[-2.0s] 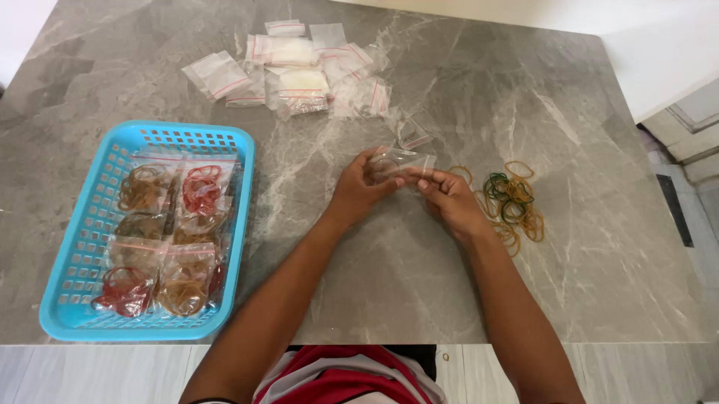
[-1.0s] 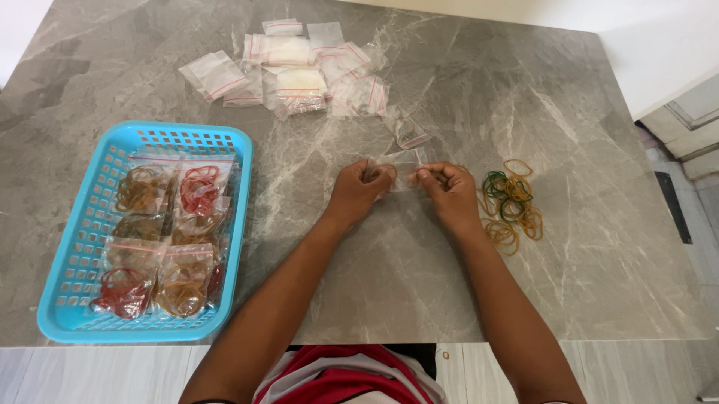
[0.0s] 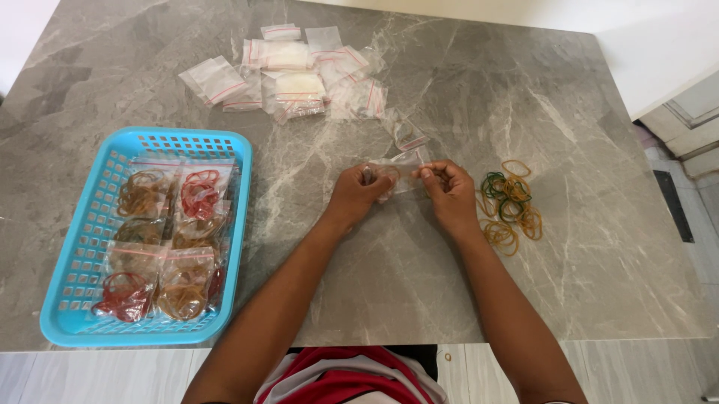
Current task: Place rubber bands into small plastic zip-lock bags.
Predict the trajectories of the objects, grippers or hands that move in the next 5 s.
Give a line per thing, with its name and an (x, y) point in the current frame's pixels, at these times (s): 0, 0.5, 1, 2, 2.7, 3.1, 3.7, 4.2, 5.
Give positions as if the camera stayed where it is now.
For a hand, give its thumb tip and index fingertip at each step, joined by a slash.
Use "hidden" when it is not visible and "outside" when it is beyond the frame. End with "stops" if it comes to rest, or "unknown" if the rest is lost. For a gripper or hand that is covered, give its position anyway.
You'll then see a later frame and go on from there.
small clear zip-lock bag with rubber bands: (395, 176) (395, 177) (397, 174) (403, 174) (398, 187) (385, 182) (383, 182) (385, 181) (371, 190)
yellow rubber band: (455, 177) (455, 177) (455, 177) (455, 177) (455, 177) (455, 177) (454, 179) (456, 179) (426, 187)
left hand: (389, 180)/(386, 184) (392, 175)/(389, 181) (388, 175)/(387, 181) (389, 177)/(390, 178) (414, 199)/(400, 163) (388, 170)/(398, 161) (384, 163)/(395, 156) (384, 165)/(396, 159) (364, 158)/(390, 156)
right hand: (423, 169)/(421, 166) (420, 170)/(418, 167) (427, 170)/(423, 165) (436, 163)/(433, 160) (440, 165)/(437, 163) (464, 173)/(466, 170) (462, 172)/(460, 169) (457, 180)/(459, 179) (427, 171)/(426, 166)

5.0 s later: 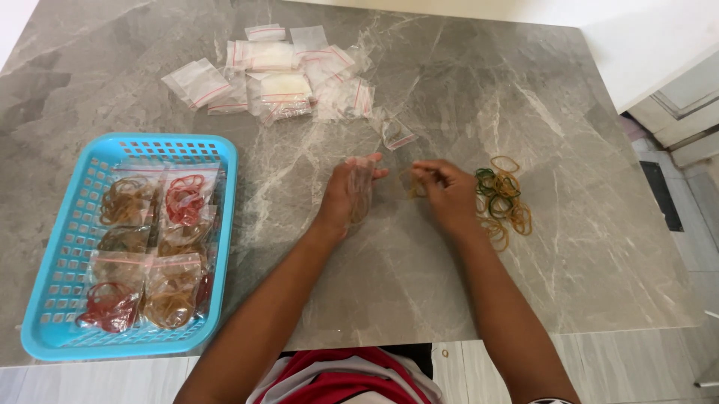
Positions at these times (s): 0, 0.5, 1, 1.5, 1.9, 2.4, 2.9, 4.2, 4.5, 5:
small clear zip-lock bag with rubber bands: (359, 190) (363, 197) (361, 193) (357, 191) (354, 187) (364, 192) (370, 195) (384, 208) (384, 210) (381, 212)
yellow rubber band: (413, 185) (389, 198) (385, 193) (393, 182) (393, 199) (392, 215) (393, 214) (403, 182) (407, 186) hidden
left hand: (351, 157)/(378, 154) (352, 161)/(386, 163) (347, 161)/(382, 163) (339, 157)/(381, 162) (339, 152)/(382, 157) (356, 159)/(393, 164) (366, 164)/(396, 169) (393, 176)/(408, 198) (396, 182)/(411, 201) (398, 180)/(409, 206)
right hand: (414, 169)/(413, 164) (396, 182)/(395, 175) (395, 185)/(395, 176) (407, 172)/(405, 166) (415, 182)/(399, 179) (397, 215)/(395, 221) (394, 214)/(394, 217) (400, 186)/(398, 183) (396, 193)/(392, 193) (377, 224)/(381, 223)

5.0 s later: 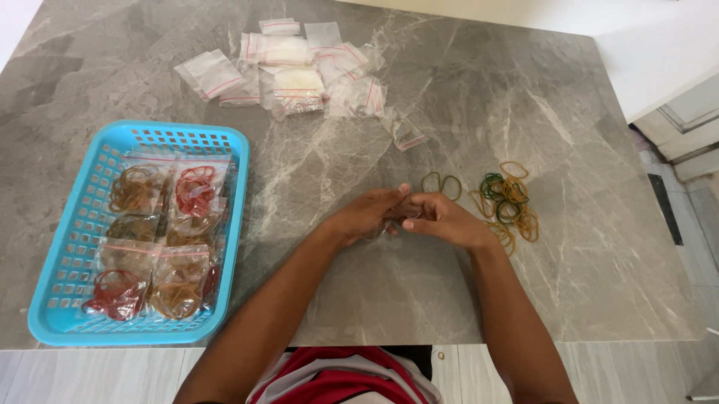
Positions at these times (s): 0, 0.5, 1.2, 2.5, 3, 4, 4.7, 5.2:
left hand: (411, 181)/(420, 207) (407, 187)/(413, 211) (409, 189)/(415, 189) (410, 178)/(421, 194) (413, 182)/(423, 199) (407, 178)/(422, 192) (407, 171)/(420, 189) (407, 172)/(419, 186)
right hand: (389, 224)/(394, 224) (383, 215)/(392, 231) (394, 207)/(388, 211) (406, 203)/(405, 202) (390, 223)/(383, 215) (396, 208)/(391, 203) (413, 198)/(409, 188) (413, 184)/(411, 182)

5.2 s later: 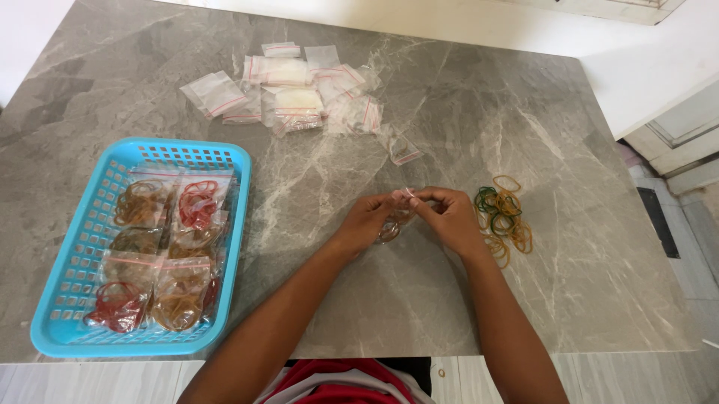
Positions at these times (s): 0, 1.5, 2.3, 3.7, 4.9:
small clear zip-lock bag with rubber bands: (395, 214) (394, 230) stops
yellow rubber band: (507, 183) (507, 183) (514, 193) (515, 192) (520, 193)
left hand: (402, 187)/(414, 201) (384, 186)/(422, 208) (388, 188)/(422, 214) stops
right hand: (409, 198)/(407, 196) (522, 167)/(519, 161) (515, 195)/(515, 192) (526, 192)/(523, 190) (533, 190)/(525, 189)

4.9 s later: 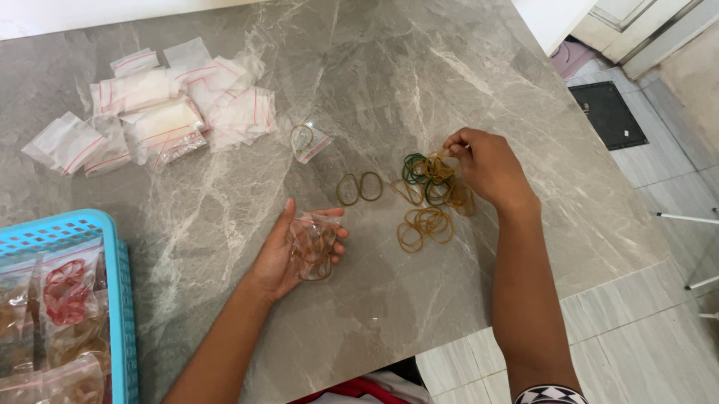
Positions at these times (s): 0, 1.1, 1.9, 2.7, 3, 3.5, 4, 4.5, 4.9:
small clear zip-lock bag with rubber bands: (313, 246) (306, 244) (277, 228) (278, 234) (276, 231) (272, 226) (270, 231) (277, 232) (279, 230)
yellow rubber band: (443, 155) (416, 140) (322, 193) (314, 196) (309, 201) (311, 206) (307, 223) (313, 231) (314, 201)
left hand: (288, 200)/(342, 214) (274, 202)/(331, 207) (229, 188)/(294, 185) (235, 191)/(300, 188) (238, 189)/(296, 183) (226, 187)/(289, 179) (228, 189)/(292, 183) (241, 193)/(302, 190) (242, 189)/(302, 186)
right hand: (455, 148)/(447, 148) (421, 127)/(421, 126) (316, 190)/(317, 186) (322, 187)/(323, 184) (326, 180)/(328, 181) (339, 181)/(317, 181) (319, 216)/(315, 227) (319, 226)/(318, 231) (320, 205)/(321, 207)

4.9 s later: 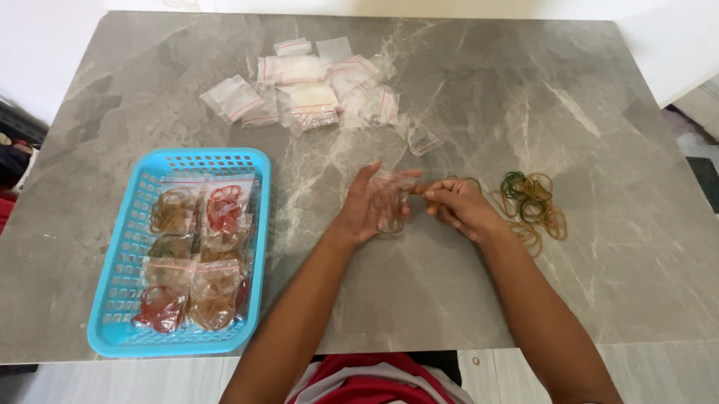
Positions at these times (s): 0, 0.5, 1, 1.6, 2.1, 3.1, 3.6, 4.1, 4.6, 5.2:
small clear zip-lock bag with rubber bands: (390, 204) (400, 209) (405, 214) (404, 222) (406, 214) (415, 221) (418, 222) (419, 225) (413, 214) (407, 206)
yellow rubber band: (420, 189) (454, 161) (423, 189) hidden hidden hidden hidden hidden hidden hidden
yellow rubber band: hidden hidden hidden hidden hidden hidden (535, 185) (549, 167) (527, 163) (478, 177)
left hand: (373, 162)/(418, 172) (393, 172)/(427, 180) (423, 179)/(427, 206) (424, 190)/(420, 215) (420, 176)/(428, 203) (407, 180)/(441, 197) (414, 181)/(446, 200) (414, 182)/(446, 200) (401, 173)/(437, 187) (391, 167)/(425, 175)
right hand: (426, 193)/(427, 195) (450, 169)/(448, 169) (421, 191)/(415, 186) (399, 234)/(409, 233) (425, 195)/(415, 187) (548, 176)/(545, 167) (535, 182)/(535, 178) (558, 160)/(561, 153) (538, 157)/(538, 155) (487, 169)/(492, 165)

